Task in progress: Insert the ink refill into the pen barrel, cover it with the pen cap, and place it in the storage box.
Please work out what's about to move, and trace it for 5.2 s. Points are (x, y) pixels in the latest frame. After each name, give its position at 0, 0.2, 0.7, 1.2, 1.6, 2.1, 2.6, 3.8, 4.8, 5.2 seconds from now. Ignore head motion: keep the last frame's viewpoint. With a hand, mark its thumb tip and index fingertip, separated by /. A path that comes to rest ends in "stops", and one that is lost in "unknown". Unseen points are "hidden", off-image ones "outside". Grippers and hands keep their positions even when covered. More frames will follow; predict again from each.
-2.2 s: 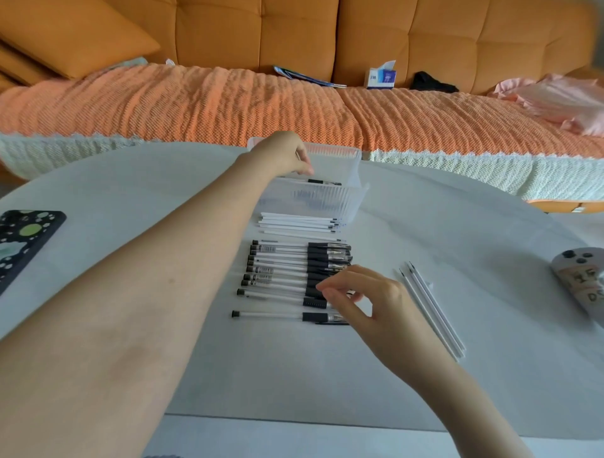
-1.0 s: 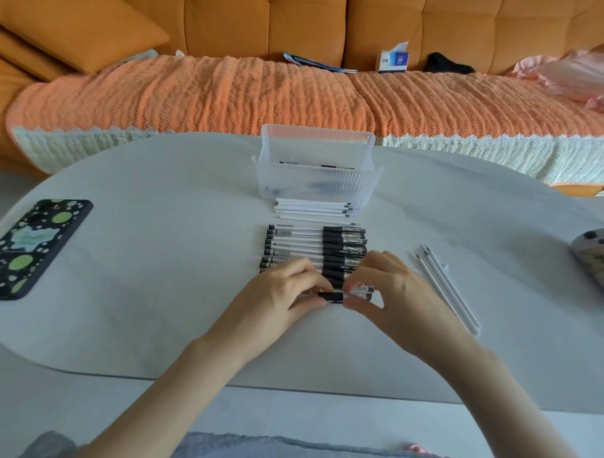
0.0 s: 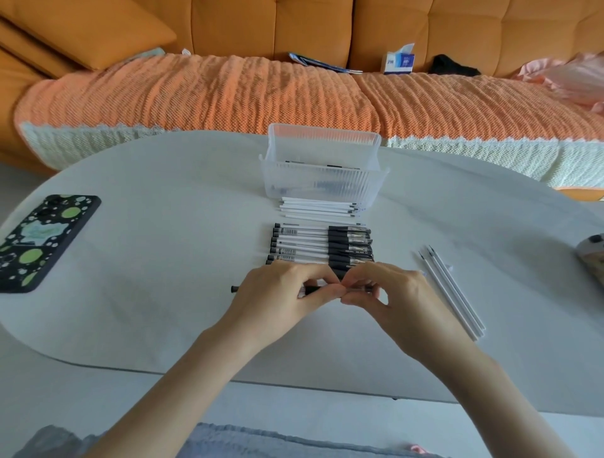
clear gel pen with black grip: (293, 289) (286, 290) (287, 282) (292, 286) (294, 285) (297, 280) (300, 280) (288, 276) (294, 273) (300, 277)
clear pen cap with black clip: (360, 289) (362, 290) (351, 306) stops
thin translucent ink refill: hidden hidden hidden hidden hidden hidden hidden (341, 276) (386, 247) (469, 287)
left hand: (347, 288)/(340, 289) (341, 292)/(333, 284) (323, 292)/(317, 282) (327, 298)/(323, 284) (333, 295)/(328, 289) (329, 288)/(322, 277) (332, 289)/(328, 272) (311, 283)/(310, 273) (323, 281)/(317, 269) (330, 285)/(323, 275)
right hand: (341, 296)/(341, 291) (343, 293)/(346, 288) (341, 309)/(347, 297) (337, 291)/(335, 295) (344, 284)/(342, 290) (341, 289)/(344, 287) (345, 290)/(347, 283) (342, 288)/(344, 278) (442, 218)/(438, 222) (452, 242)/(448, 245)

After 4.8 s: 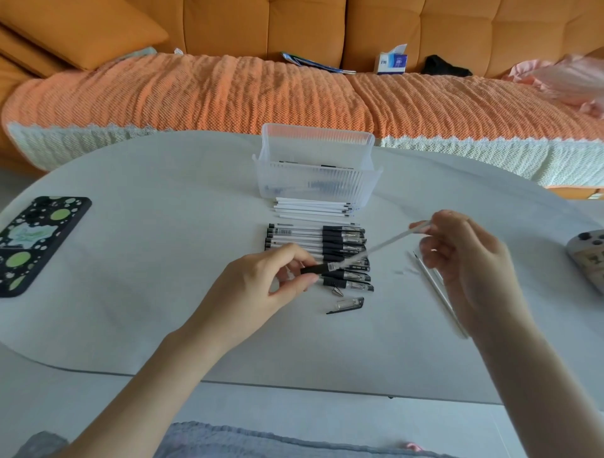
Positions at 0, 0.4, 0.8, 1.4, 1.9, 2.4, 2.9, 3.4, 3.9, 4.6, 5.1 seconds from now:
clear gel pen with black grip: (288, 274) (294, 278) (293, 279) (289, 278) (285, 275) (276, 265) (267, 258) (262, 258) (260, 259) stops
thin translucent ink refill: (379, 246) (461, 285) (461, 302) hidden hidden (451, 295) stops
white ink refill: (314, 217) (314, 217) (314, 217) (314, 217) (314, 220) (339, 210) (353, 243) (354, 245) (354, 249) (353, 249) (346, 256)
left hand: (318, 282)/(312, 269) (324, 285)/(318, 275) (324, 288)/(320, 277) (320, 286)/(316, 273) (314, 281)/(313, 268) (305, 266)/(302, 260) (296, 256)/(298, 250) (292, 256)/(292, 250) (291, 257)/(291, 252) (287, 258)/(287, 252) (295, 267)/(288, 257)
right hand: (435, 217)/(431, 221) (445, 241)/(441, 244) (433, 258)/(430, 260) (390, 229)/(384, 229) (351, 217)/(348, 216) (390, 225)/(380, 219) (401, 252)/(391, 252) (401, 253)/(393, 251) (401, 256)/(391, 253) (401, 255)/(392, 253) (403, 259)/(390, 257)

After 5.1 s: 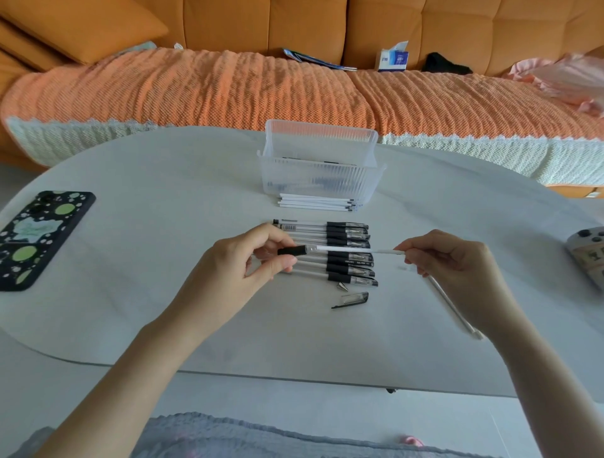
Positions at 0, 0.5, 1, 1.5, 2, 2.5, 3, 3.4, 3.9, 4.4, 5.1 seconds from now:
clear gel pen with black grip: (264, 254) (294, 274) (289, 277) (277, 284) (288, 289) (288, 289) (281, 285) (264, 278) (285, 284) (284, 284) (270, 278)
white ink refill: (354, 250) (306, 273) hidden hidden hidden hidden hidden hidden hidden hidden hidden
left hand: (303, 262)/(295, 251) (328, 283)/(325, 268) (323, 280)/(340, 263) (335, 280)/(335, 278) (342, 281)/(346, 286) (337, 283)/(343, 294) (341, 281)/(340, 287) (318, 272)/(319, 283) (335, 281)/(337, 284) (334, 281)/(336, 284) (320, 276)/(323, 276)
right hand: (407, 255)/(395, 252) (350, 278)/(342, 266) (354, 270)/(349, 271) (341, 281)/(339, 284) (354, 278)/(350, 280) (356, 276)/(353, 277) (346, 280)/(342, 286) (383, 265)/(383, 266) (428, 265)/(423, 263) (433, 263)/(422, 256) (342, 287)/(344, 285)

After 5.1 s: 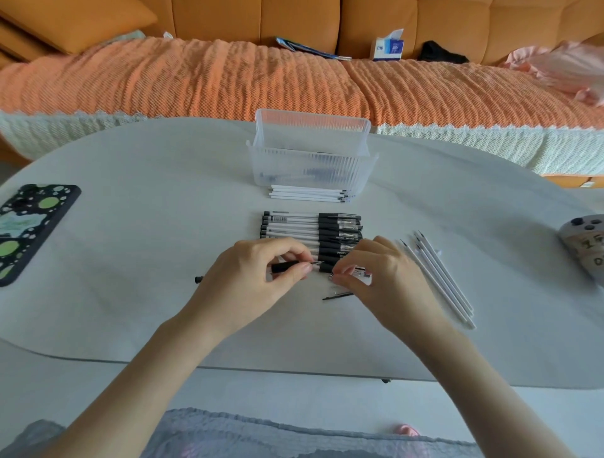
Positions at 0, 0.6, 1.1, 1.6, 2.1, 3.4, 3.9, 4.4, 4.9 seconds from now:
clear gel pen with black grip: (259, 270) (260, 272) (266, 274) (275, 275) (278, 274) (280, 266) (277, 267) stops
clear pen cap with black clip: (340, 293) (340, 293) (340, 293) (340, 293) (340, 293) (340, 293) (340, 293) (347, 273) (352, 266)
small metal pen tip cone: (333, 278) (335, 264) (320, 270) (324, 270) (327, 271) (329, 265) stops
left hand: (310, 267)/(312, 267) (312, 271)/(312, 269) (319, 275)/(318, 269) (314, 280)/(319, 268) (319, 280)/(323, 267) (313, 276)/(316, 267) stops
right hand: (333, 279)/(336, 277) (337, 265)/(336, 264) (323, 277)/(322, 271) (325, 268)/(324, 272) (327, 266)/(330, 277) (330, 261)/(329, 271) (339, 272)/(340, 268) (352, 282)/(355, 273) (353, 273)/(350, 264)

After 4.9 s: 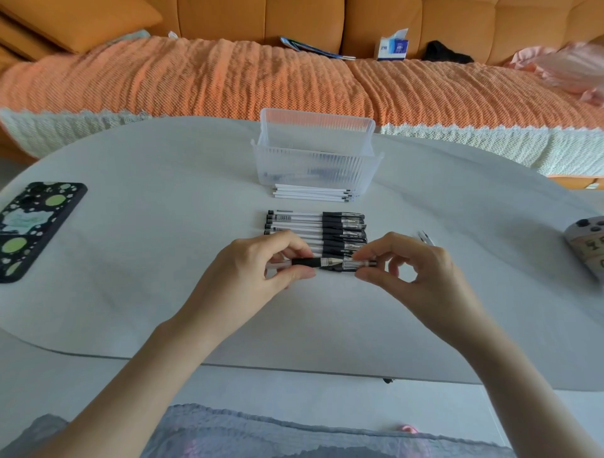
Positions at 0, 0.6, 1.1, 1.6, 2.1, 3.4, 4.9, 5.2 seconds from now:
clear gel pen with black grip: (280, 263) (290, 271) (291, 271) (290, 265) (291, 148) (317, 149) stops
clear pen cap with black clip: (359, 265) (348, 269) (346, 269) (346, 258) (335, 143) hidden hidden hidden
clear gel pen with black grip: hidden hidden hidden hidden (314, 263) (314, 263) (282, 276) (269, 266)
left hand: (319, 273)/(309, 260) (324, 281)/(317, 265) (320, 281)/(317, 270) (314, 275)/(316, 253) (303, 158)/(306, 141) (355, 244)/(364, 226) (346, 279)/(328, 269) (313, 272)/(300, 255)
right hand: (357, 272)/(354, 263) (348, 274)/(345, 266) (341, 278)/(341, 268) (343, 266)/(342, 252) (347, 262)/(340, 253) (340, 264)/(337, 262) (341, 272)/(341, 277) (347, 278)/(350, 275)

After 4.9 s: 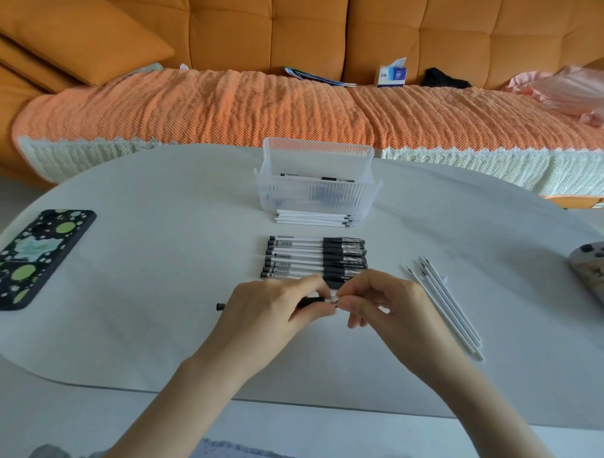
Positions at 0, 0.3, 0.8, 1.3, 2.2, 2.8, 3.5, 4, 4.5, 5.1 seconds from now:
clear gel pen with black grip: (281, 304) (269, 294) (283, 299) (285, 298) (291, 295) (282, 285) (290, 290) (293, 291) (296, 296) (296, 298)
clear pen cap with black clip: (349, 301) (352, 304) (347, 308) (342, 313) stops
small metal pen tip cone: hidden (322, 291) (333, 303) (337, 298) (344, 293) (358, 285) (348, 298) stops
thin translucent ink refill: hidden hidden hidden hidden hidden (336, 278) (337, 279) (352, 267) (454, 295) (452, 309)
left hand: (344, 310)/(327, 298) (312, 301)/(299, 285) (323, 311)/(315, 298) (327, 311)/(322, 302) (320, 307)/(315, 288) (308, 290)/(315, 278) (320, 290)/(324, 279) (322, 290)/(322, 279) (328, 300)/(332, 288) (326, 301)/(331, 291)
right hand: (339, 301)/(339, 307) (346, 306)/(349, 303) (329, 304)/(329, 308) (341, 291)/(337, 296) (340, 301)/(337, 293) (356, 289)/(355, 285) (342, 283)/(341, 280) (382, 253)/(375, 258) (437, 248)/(433, 250) (424, 269)/(425, 272)

